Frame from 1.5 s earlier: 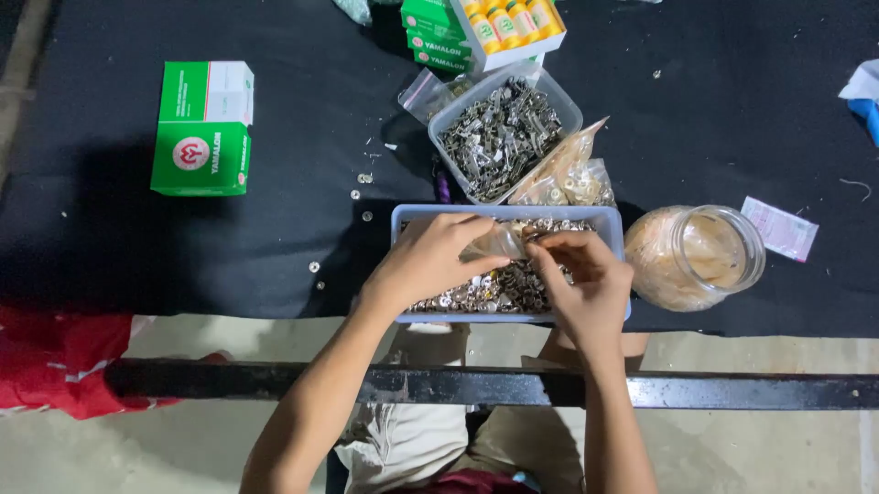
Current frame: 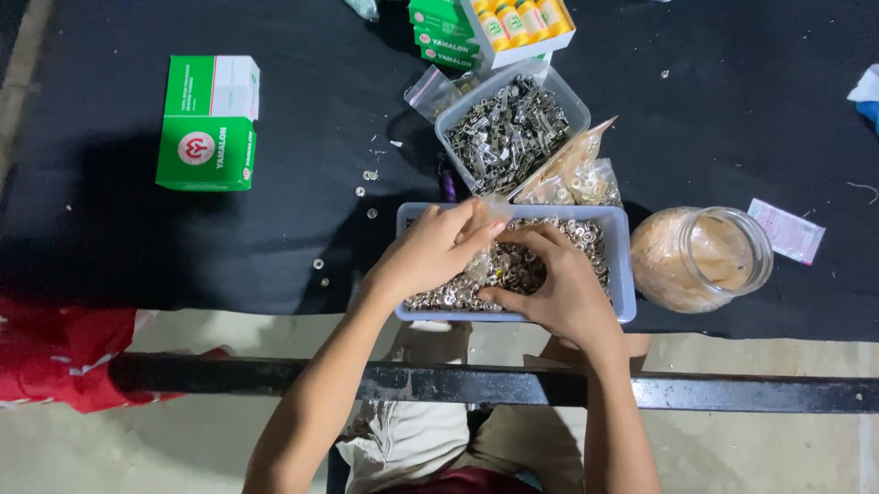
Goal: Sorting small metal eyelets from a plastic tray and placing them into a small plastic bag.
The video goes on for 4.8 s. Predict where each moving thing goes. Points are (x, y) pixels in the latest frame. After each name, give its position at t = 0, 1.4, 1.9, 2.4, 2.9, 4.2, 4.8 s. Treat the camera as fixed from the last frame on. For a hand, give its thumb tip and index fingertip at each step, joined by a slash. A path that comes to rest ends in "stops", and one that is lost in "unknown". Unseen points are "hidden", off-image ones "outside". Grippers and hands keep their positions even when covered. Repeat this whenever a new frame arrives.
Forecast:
left hand: (495, 235)/(480, 216) (502, 229)/(506, 220) (497, 232)/(499, 220) (508, 236)/(502, 225) (507, 231)/(514, 225) (514, 268)/(508, 208) (506, 259)/(495, 217)
right hand: (486, 299)/(496, 238) (532, 274)/(517, 233) (530, 254)/(513, 230) (522, 261)/(515, 232) (514, 268)/(514, 241) (505, 270)/(507, 252) (526, 250)/(528, 238)

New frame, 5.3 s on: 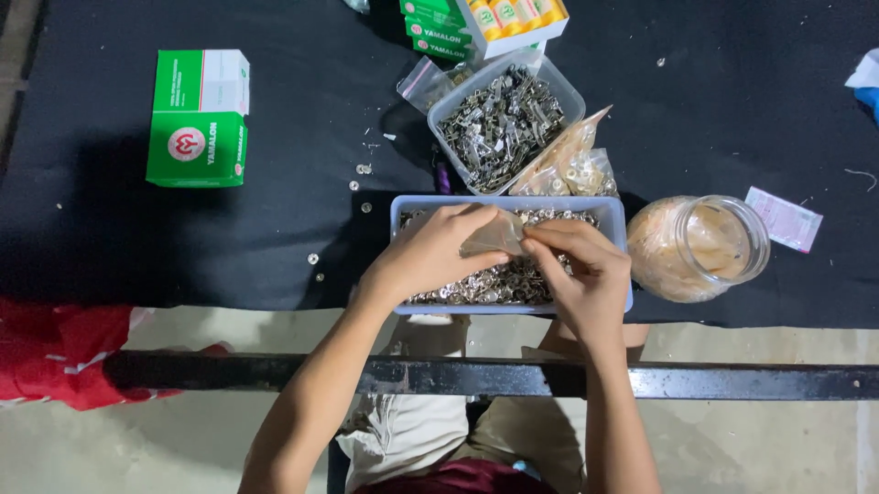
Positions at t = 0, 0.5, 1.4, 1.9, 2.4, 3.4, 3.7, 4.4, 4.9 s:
small clear plastic bag: (494, 235) (478, 211) (477, 218) (495, 242) (448, 186) (478, 214) (481, 219) stops
left hand: (505, 261)/(505, 223) (492, 232)/(492, 207) (502, 243)/(499, 210) (505, 266)/(501, 229) (472, 183)/(473, 171) (490, 227)/(488, 211) (502, 230)/(499, 208) (496, 242)/(496, 236) (496, 241)/(495, 233)
right hand: (524, 240)/(529, 233) (529, 244)/(520, 222) (514, 265)/(504, 221) (523, 251)/(512, 202) (449, 307)/(472, 226) (509, 247)/(505, 220) (517, 269)/(500, 215) (514, 251)/(508, 228) (521, 258)/(502, 216)

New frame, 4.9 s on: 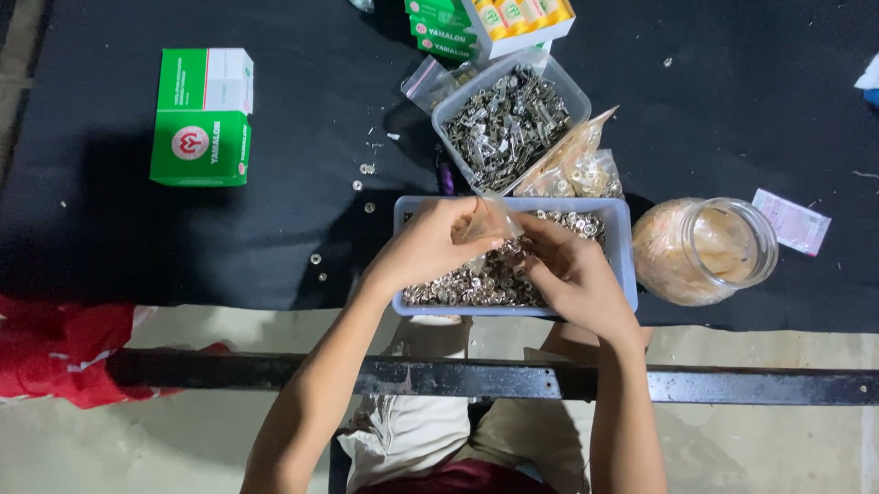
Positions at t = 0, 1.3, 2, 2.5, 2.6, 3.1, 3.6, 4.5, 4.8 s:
small clear plastic bag: (489, 225) (483, 207) (493, 215) (489, 228) stops
left hand: (501, 243)/(500, 234) (488, 227)/(489, 223) (485, 235)/(490, 223) (491, 257)/(483, 240) (494, 259)/(487, 242) (492, 255)/(493, 244) (497, 257)/(495, 232) (503, 265)/(499, 244) (503, 253)/(504, 249)
right hand: (526, 260)/(507, 217) (478, 289)/(489, 231) (527, 250)/(522, 214) (522, 255)/(516, 232) (525, 249)/(514, 233) (526, 258)/(517, 236) (518, 264)/(506, 236) (518, 265)/(511, 244) (519, 259)/(514, 241)

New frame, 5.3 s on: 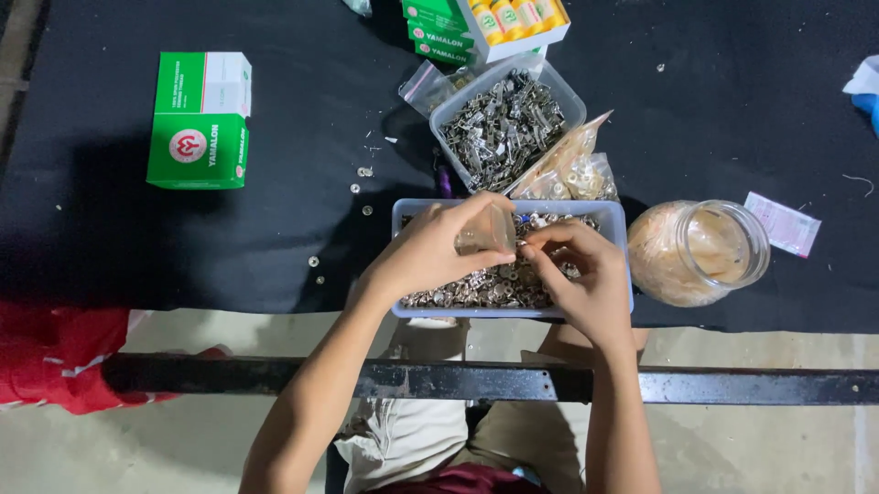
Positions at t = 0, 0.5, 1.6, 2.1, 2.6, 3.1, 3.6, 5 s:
left hand: (510, 262)/(515, 209) (505, 272)/(515, 221) (497, 245)/(497, 216) (500, 241)/(500, 215) (506, 268)/(510, 219) (498, 265)/(502, 219) (491, 252)/(479, 238) (489, 258)/(497, 245)
right hand: (524, 248)/(527, 238) (522, 248)/(519, 236) (502, 270)/(501, 244) (500, 267)/(500, 254) (530, 242)/(538, 227) (524, 248)/(527, 237) (499, 270)/(507, 248) (505, 267)/(508, 248)

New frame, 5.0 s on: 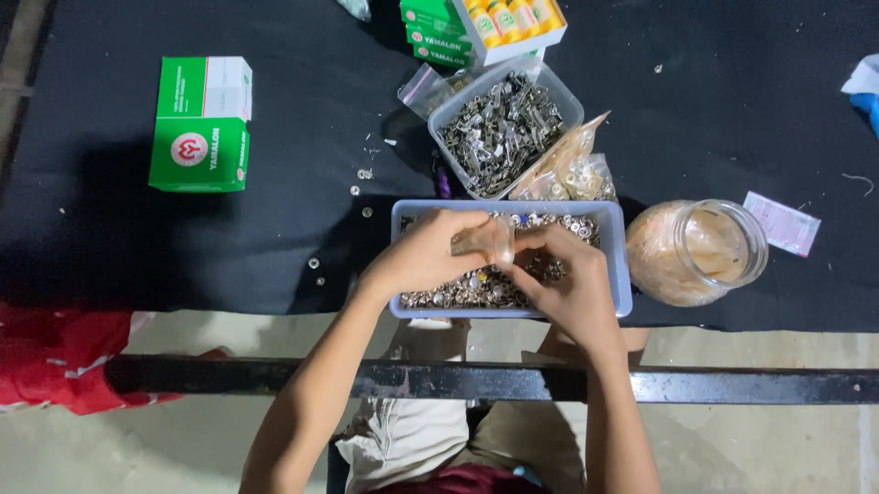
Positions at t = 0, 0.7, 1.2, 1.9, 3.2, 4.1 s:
small clear plastic bag: (485, 242) (477, 236) (475, 235) (475, 227) (505, 244) (474, 183)
left hand: (487, 258)/(495, 245) (507, 267)/(504, 251) (494, 260)/(496, 242) (504, 258)/(494, 238) (516, 303)/(530, 215) (489, 222)/(471, 194)
right hand: (503, 266)/(506, 247) (500, 269)/(501, 254) (502, 268)/(504, 255) (515, 249)/(520, 220) (556, 236)/(549, 235) (514, 251)/(509, 240)

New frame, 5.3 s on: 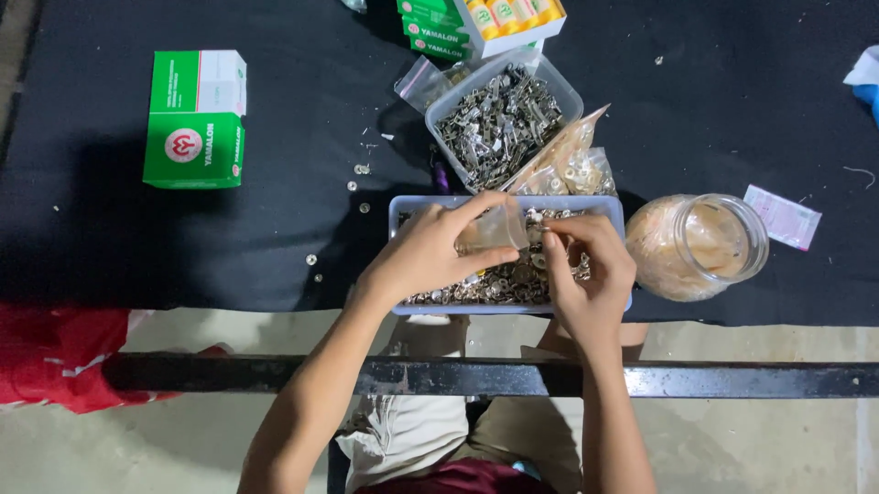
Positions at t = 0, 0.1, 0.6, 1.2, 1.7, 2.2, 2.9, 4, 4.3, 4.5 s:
small clear plastic bag: (493, 229) (495, 234) (476, 201) (478, 210) (480, 214) (464, 206) (466, 209) (465, 219) stops
left hand: (514, 258)/(516, 199) (513, 262)/(518, 203) (492, 217)/(498, 189) (498, 219)/(491, 197) (497, 229)/(495, 199) (483, 223)/(472, 203) (487, 220)/(477, 201) (493, 228)/(501, 212) (493, 231)/(493, 214) (499, 232)/(498, 219)
right hand: (547, 228)/(542, 222) (536, 233)/(530, 227) (505, 250)/(506, 231) (509, 258)/(510, 230) (509, 241)/(508, 236) (508, 249)/(507, 220) (491, 235)/(500, 224) (496, 229)/(497, 217) (512, 224)/(515, 221) (514, 216)/(509, 199)

